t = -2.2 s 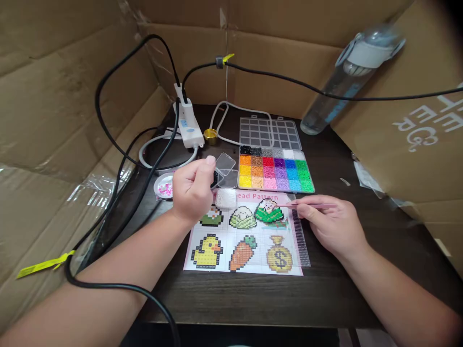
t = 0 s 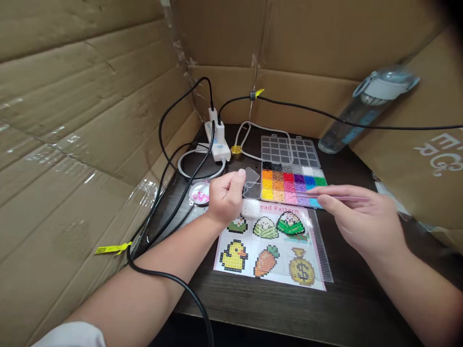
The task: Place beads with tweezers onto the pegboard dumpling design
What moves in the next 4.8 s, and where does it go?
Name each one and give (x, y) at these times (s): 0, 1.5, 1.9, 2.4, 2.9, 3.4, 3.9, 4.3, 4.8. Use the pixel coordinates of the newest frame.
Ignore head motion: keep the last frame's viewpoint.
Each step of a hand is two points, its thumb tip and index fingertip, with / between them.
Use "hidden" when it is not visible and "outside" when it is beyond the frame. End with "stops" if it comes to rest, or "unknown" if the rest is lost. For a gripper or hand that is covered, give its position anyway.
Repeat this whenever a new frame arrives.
pink metal tweezers: (327, 197) (277, 207) stops
right hand: (312, 196)/(309, 192) (267, 207)/(266, 206) stops

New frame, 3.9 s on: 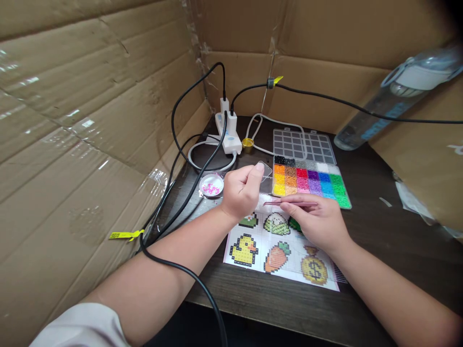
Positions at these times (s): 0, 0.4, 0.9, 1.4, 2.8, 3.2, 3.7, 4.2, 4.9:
pink metal tweezers: (291, 203) (290, 204) (291, 203) (291, 203) (358, 213) (342, 214) stops
right hand: (280, 204)/(278, 201) (279, 205)/(277, 202) (280, 203)/(278, 202) (280, 204)/(277, 201) (345, 210)/(341, 207) (331, 212)/(328, 212) (328, 213)/(325, 213) stops

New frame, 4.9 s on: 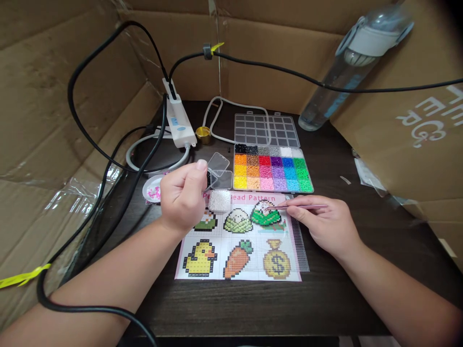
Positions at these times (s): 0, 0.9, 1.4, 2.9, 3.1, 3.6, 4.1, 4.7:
pink metal tweezers: (297, 206) (298, 207) (305, 202) (325, 216) (323, 206) (299, 206) (298, 206) (301, 205)
left hand: (203, 162)/(191, 195) (206, 162)/(193, 196) (219, 170)/(206, 203) (280, 219)/(285, 234) (283, 224)/(277, 247) (289, 291)/(264, 299) (289, 291)/(265, 299) (293, 295)/(264, 301)
right hand: (286, 207)/(283, 206) (286, 207)/(284, 206) (292, 203)/(290, 201) (320, 218)/(323, 214) (316, 207)/(317, 203) (286, 207)/(284, 207) (286, 208)/(284, 208) (288, 206)/(286, 203)

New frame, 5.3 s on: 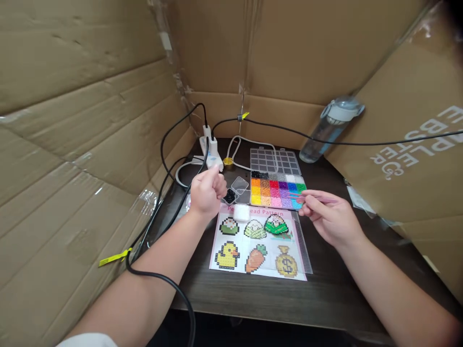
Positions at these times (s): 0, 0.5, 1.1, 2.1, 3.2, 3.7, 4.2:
pink metal tweezers: (307, 197) (266, 209) (265, 211) (264, 210) (319, 205) (305, 215) (304, 217)
left hand: (221, 164)/(212, 188) (219, 166)/(210, 189) (225, 170)/(215, 191) (226, 170)/(217, 192) (225, 168)/(216, 190) (230, 169)/(219, 191) (232, 169)/(221, 190)
right hand: (305, 195)/(302, 192) (257, 212)/(254, 209) (258, 211)/(255, 208) (259, 211)/(254, 209) (304, 204)/(303, 201) (297, 215)/(293, 214) (296, 216)/(291, 216)

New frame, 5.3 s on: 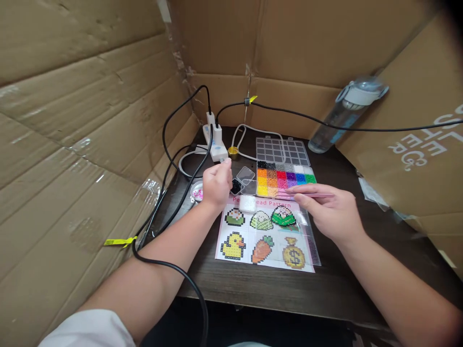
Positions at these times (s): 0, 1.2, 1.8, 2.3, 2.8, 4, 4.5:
pink metal tweezers: (305, 194) (273, 199) (273, 200) (277, 197) (301, 191) (302, 194) (325, 187)
left hand: (232, 158)/(222, 182) (233, 161)/(226, 184) (234, 161)/(226, 185) (239, 164)/(230, 188) (269, 185)/(268, 195) (271, 190)/(268, 200) (264, 178)/(262, 191)
right hand: (291, 195)/(288, 191) (263, 199)/(261, 199) (264, 199)/(263, 200) (270, 195)/(269, 194) (293, 193)/(289, 189) (294, 193)/(289, 190) (318, 187)/(317, 183)

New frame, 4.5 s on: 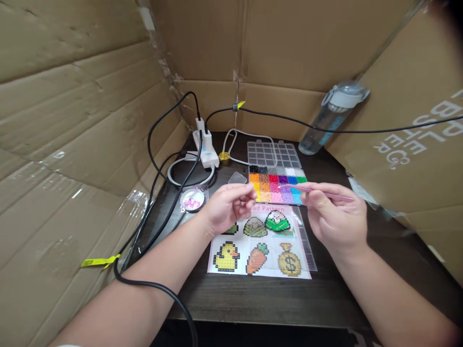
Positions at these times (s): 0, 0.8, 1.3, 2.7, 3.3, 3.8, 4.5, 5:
pink metal tweezers: (317, 192) (308, 213) (307, 213) (307, 214) (308, 212) (287, 203) (260, 208) (262, 211)
left hand: (255, 186)/(254, 199) (237, 175)/(235, 186) (239, 176)/(236, 187) (239, 176)/(236, 187) (238, 175)/(235, 187) (224, 167)/(217, 187) stops
right hand: (309, 193)/(308, 189) (298, 215)/(295, 215) (296, 215)/(293, 215) (295, 216)/(292, 216) (298, 214)/(294, 212) (276, 205)/(272, 200) (250, 209)/(247, 207) (253, 213)/(250, 211)

